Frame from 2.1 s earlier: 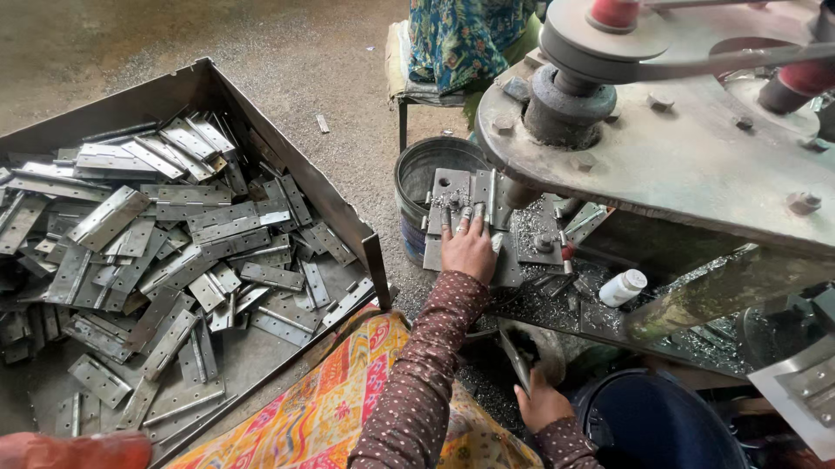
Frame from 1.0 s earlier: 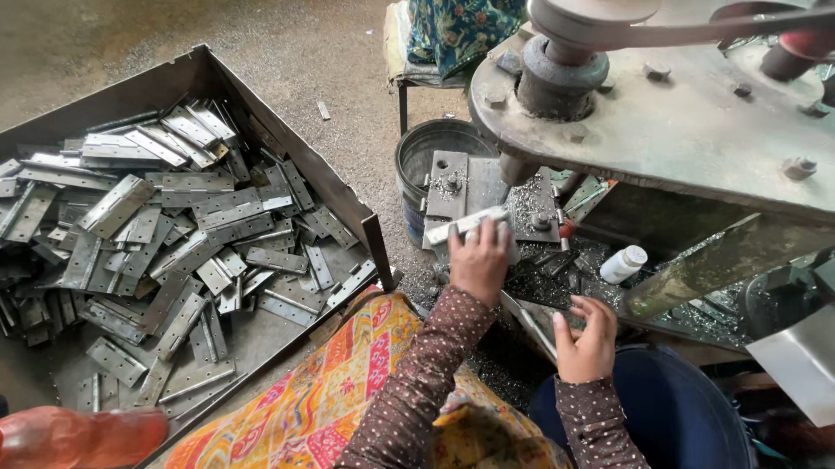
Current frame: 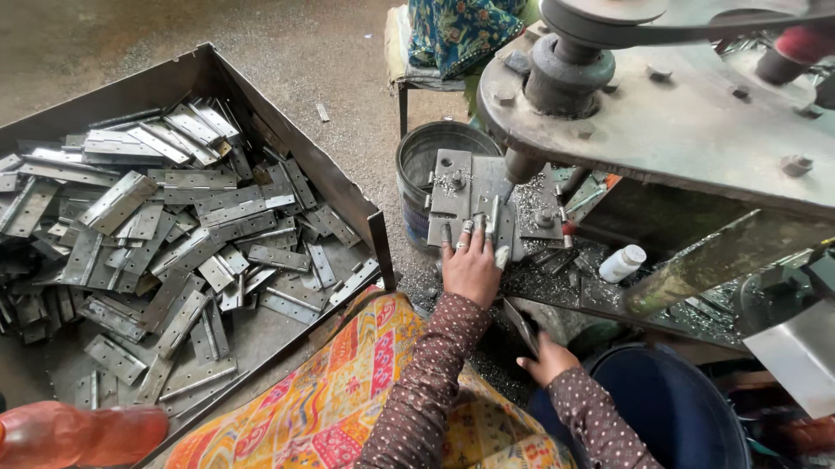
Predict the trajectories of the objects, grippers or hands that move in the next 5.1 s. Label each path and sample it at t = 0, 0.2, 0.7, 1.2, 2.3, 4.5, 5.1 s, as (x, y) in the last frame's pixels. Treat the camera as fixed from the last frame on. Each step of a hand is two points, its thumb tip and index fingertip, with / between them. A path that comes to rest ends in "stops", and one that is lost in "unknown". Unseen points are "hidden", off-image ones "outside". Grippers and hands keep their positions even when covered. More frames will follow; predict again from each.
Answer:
steel hinge: (493, 227) (496, 226) (497, 228) (496, 213) (493, 185) (496, 176) (496, 176)
steel hinge: (181, 324) (181, 324) (181, 324) (181, 324) (181, 324) (176, 344) (386, 225)
left hand: (491, 259)/(485, 240) (488, 260)/(484, 241) (487, 256)/(485, 238) (489, 262)/(486, 246) (491, 233)/(488, 227) (207, 338)/(197, 331) (367, 264)/(370, 238)
right hand: (522, 362)/(544, 339) (523, 354)/(546, 337) (524, 353)/(546, 342) (519, 364)/(538, 351) (522, 368)/(543, 364) unknown

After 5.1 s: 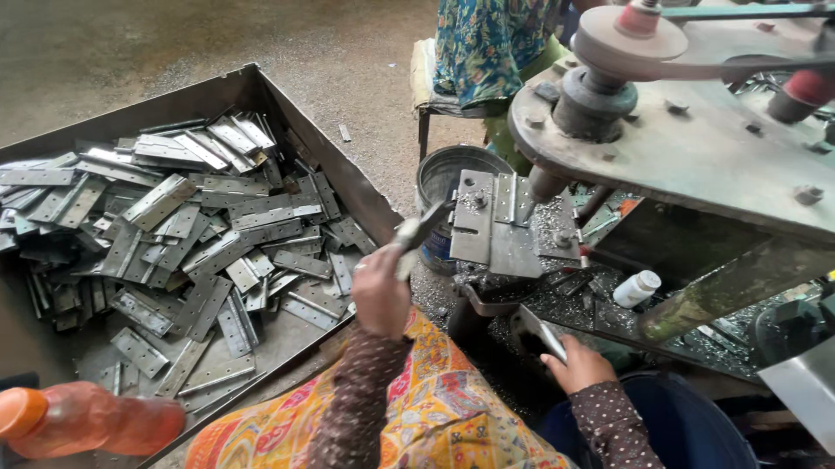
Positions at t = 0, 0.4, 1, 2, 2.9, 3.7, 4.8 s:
steel hinge: (423, 228) (506, 238) (523, 237) (516, 221) (518, 203) (516, 193) (504, 235)
metal drill press lever: (545, 336) (545, 335) (542, 332) (536, 351) (543, 340) (533, 354) (556, 337)
left hand: (391, 269)/(396, 244) (478, 286)/(479, 245) (513, 275)/(508, 258) (507, 252)/(504, 244) (518, 242)/(512, 235) (510, 230)/(507, 220) (537, 252)/(530, 245)
right hand: (545, 356)/(562, 341) (543, 357)/(559, 342) (542, 365)/(564, 347) (533, 377)/(553, 361) (539, 373)/(565, 366) (532, 375)/(551, 366) (569, 331)/(589, 317)

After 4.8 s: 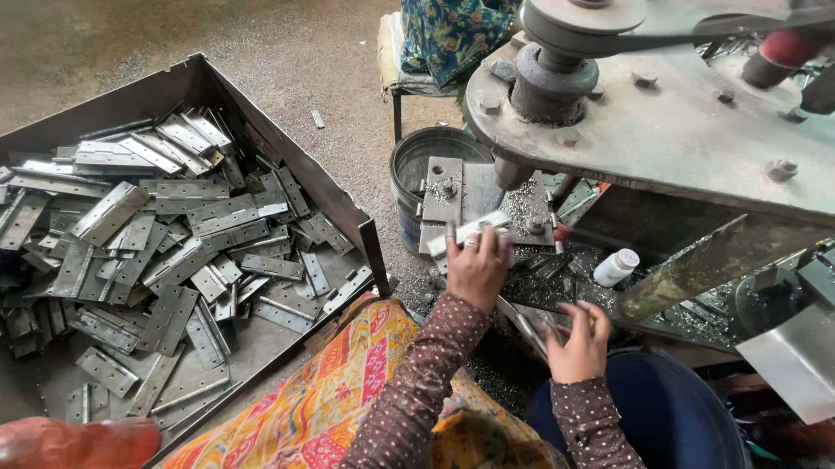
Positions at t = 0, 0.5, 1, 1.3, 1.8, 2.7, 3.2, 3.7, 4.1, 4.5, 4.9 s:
steel hinge: (468, 232) (485, 235) (483, 231) (481, 220) (485, 210) (480, 200) (477, 186) stops
steel hinge: (206, 335) (206, 335) (206, 335) (206, 335) (206, 335) (206, 335) (206, 335) (212, 336) (310, 279) (475, 241) (479, 235)
metal drill press lever: (530, 332) (521, 324) (516, 341) (515, 342) (523, 325) (514, 359) (525, 341) (537, 320) (521, 321) (527, 333) (518, 351)
left hand: (504, 246)/(498, 239) (483, 266)/(477, 250) (481, 266)/(474, 251) (479, 246)/(475, 236) (482, 254)/(478, 240) (480, 234)/(476, 220) (328, 304)/(305, 278) (217, 352)/(210, 353) (309, 292)/(296, 282) (482, 279)/(489, 254) (474, 271)/(471, 254)
right hand: (543, 325)/(562, 309) (535, 338)/(548, 320) (512, 367)/(535, 347) (515, 366)/(537, 350) (519, 359)/(547, 346) (511, 373)/(531, 367) unknown

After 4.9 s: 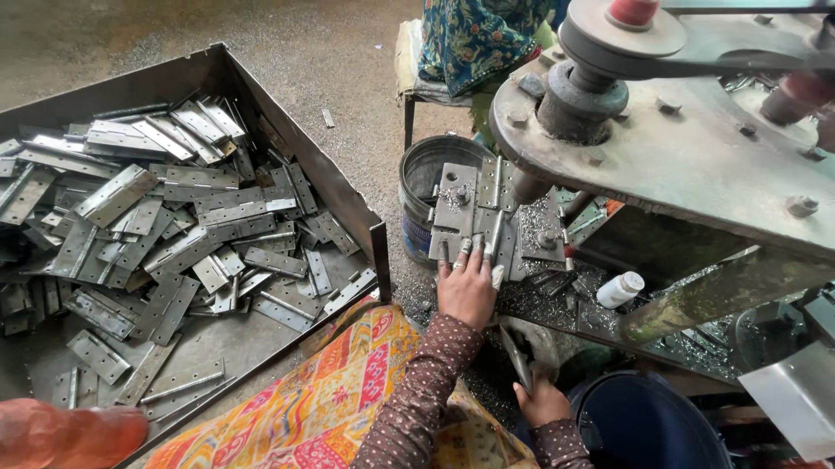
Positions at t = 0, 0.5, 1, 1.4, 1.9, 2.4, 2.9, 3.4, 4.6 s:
steel hinge: (494, 240) (495, 219) (500, 209) (502, 206) (498, 194) (516, 278) (468, 237) (501, 249) (498, 222)
metal drill press lever: (518, 360) (523, 337) (528, 332) (519, 348) (513, 354) (540, 348) (537, 345) (534, 343) (519, 348)
left hand: (485, 275)/(483, 258) (490, 249)/(485, 240) (494, 254)/(491, 237) (493, 253)/(492, 238) (487, 231)/(486, 222) (487, 306)/(497, 282) (495, 264)/(493, 254) (511, 273)/(491, 251) (489, 265)/(486, 247)
right hand: (516, 381)/(537, 358) (520, 362)/(539, 352) (520, 363)/(547, 357) (511, 378)/(534, 379) (508, 380)/(533, 367) (546, 332)/(561, 321) (550, 332)/(568, 319) (544, 334)/(560, 325) (509, 374)/(532, 356)

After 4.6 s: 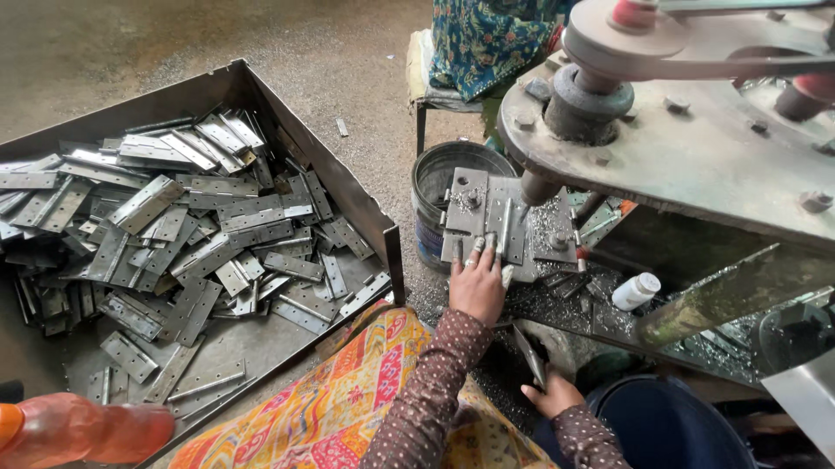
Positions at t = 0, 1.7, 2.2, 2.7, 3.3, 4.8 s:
steel hinge: (505, 231) (508, 198) stops
steel hinge: (239, 272) (239, 272) (237, 280) (263, 298) (463, 301) (516, 258)
metal drill press lever: (531, 357) hidden hidden (549, 333) (535, 335) (565, 355)
left hand: (496, 272)/(494, 256) (294, 290)/(272, 273) (247, 298)/(223, 291) (264, 337)/(258, 323) (444, 323)/(441, 305) (524, 302)/(527, 278)

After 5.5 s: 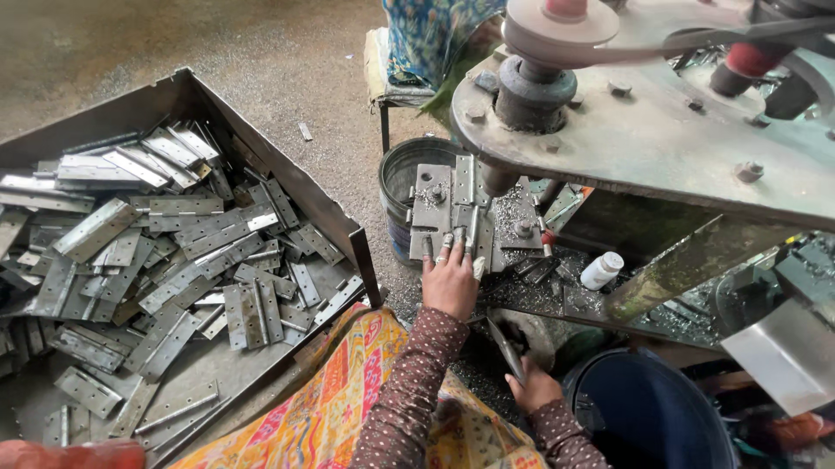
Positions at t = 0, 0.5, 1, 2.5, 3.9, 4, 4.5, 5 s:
steel hinge: (472, 236) (467, 219) (468, 226) (466, 188) (472, 242) stops
metal drill press lever: (508, 352) (506, 332) (510, 329) (504, 342) (506, 327) (506, 327) (507, 332) (506, 351)
left hand: (471, 266)/(462, 253) (467, 252)/(462, 244) (465, 261)/(462, 250) (462, 229)/(462, 222) (471, 272)/(463, 251) (476, 271)/(467, 254) (477, 277)/(466, 257) (471, 278)/(463, 255)
right hand: (506, 375)/(522, 361) (507, 360)/(528, 355) (508, 362)/(529, 358) (501, 369)/(520, 363) (517, 333)/(534, 322) (516, 339)/(532, 326) (506, 358)/(529, 342) (503, 370)/(520, 358)

